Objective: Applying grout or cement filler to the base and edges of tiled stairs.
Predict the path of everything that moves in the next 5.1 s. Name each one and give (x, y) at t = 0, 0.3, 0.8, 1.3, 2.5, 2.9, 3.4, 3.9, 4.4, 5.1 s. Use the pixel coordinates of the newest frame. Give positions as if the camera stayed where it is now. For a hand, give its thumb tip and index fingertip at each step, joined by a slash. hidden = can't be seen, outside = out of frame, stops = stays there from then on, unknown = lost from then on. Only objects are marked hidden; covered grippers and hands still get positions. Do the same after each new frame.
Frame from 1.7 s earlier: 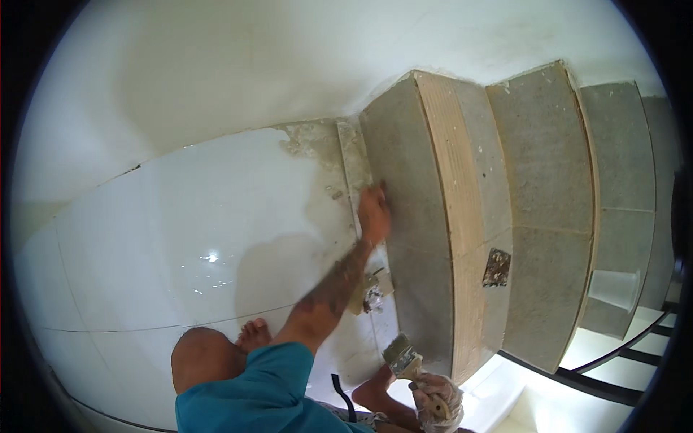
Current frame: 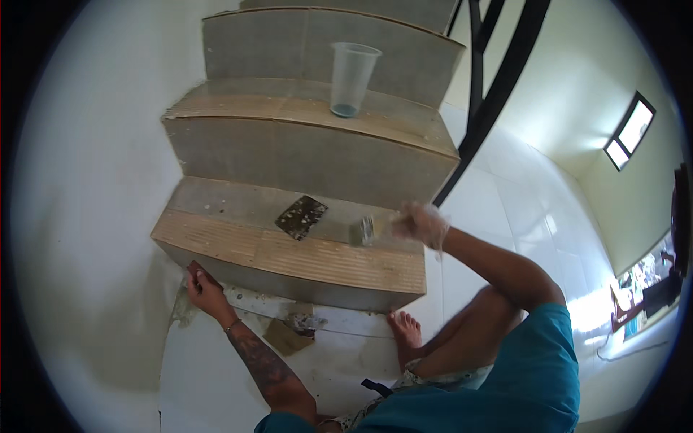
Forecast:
clear plastic cup: (352, 79) (352, 79) (352, 79) (352, 79) (211, 342) (201, 339) stops
yellow-brown sponge: (286, 337) (286, 337) (286, 337) (286, 337) (286, 337) (286, 337) (292, 324) (291, 259) (392, 119) (241, 194)
folded reddish-brown sandpaper: (204, 275) (203, 269) (182, 391) outside outside outside outside (232, 423) (234, 387) (259, 364)
left hand: (201, 269)/(197, 267) (203, 264)/(203, 263) (175, 386)/(183, 401) outside outside outside outside outside (229, 400)/(230, 397) (257, 374)/(256, 378)
right hand: (405, 206)/(402, 216) (408, 217)/(416, 217) (410, 233)/(422, 225) (387, 132)/(400, 138) (233, 350)/(244, 344) (297, 348)/(308, 334) (290, 323)/(302, 315) (293, 232)/(306, 232) (392, 112)/(394, 108) (262, 174)/(254, 163)

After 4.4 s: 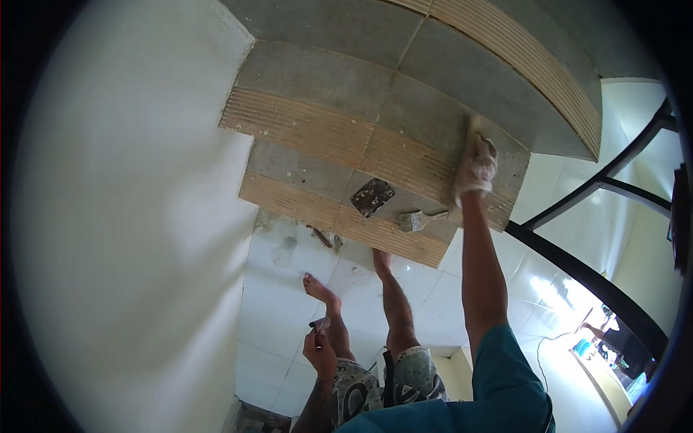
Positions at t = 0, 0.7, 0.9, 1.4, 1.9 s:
yellow-brown sponge: (474, 132) (317, 192) (319, 210) (356, 213) (356, 213)
folded reddish-brown sandpaper: (321, 325) (335, 324) (337, 327) (353, 319) (353, 326)
left hand: (319, 333)/(318, 329) (335, 331)/(333, 330) (336, 334)/(336, 337) (351, 325)/(350, 323) (347, 330)/(347, 331)
right hand: (473, 147)/(479, 139) (337, 207)/(330, 197) (341, 221)/(337, 210) (400, 251)/(400, 242) (425, 221)/(425, 208)

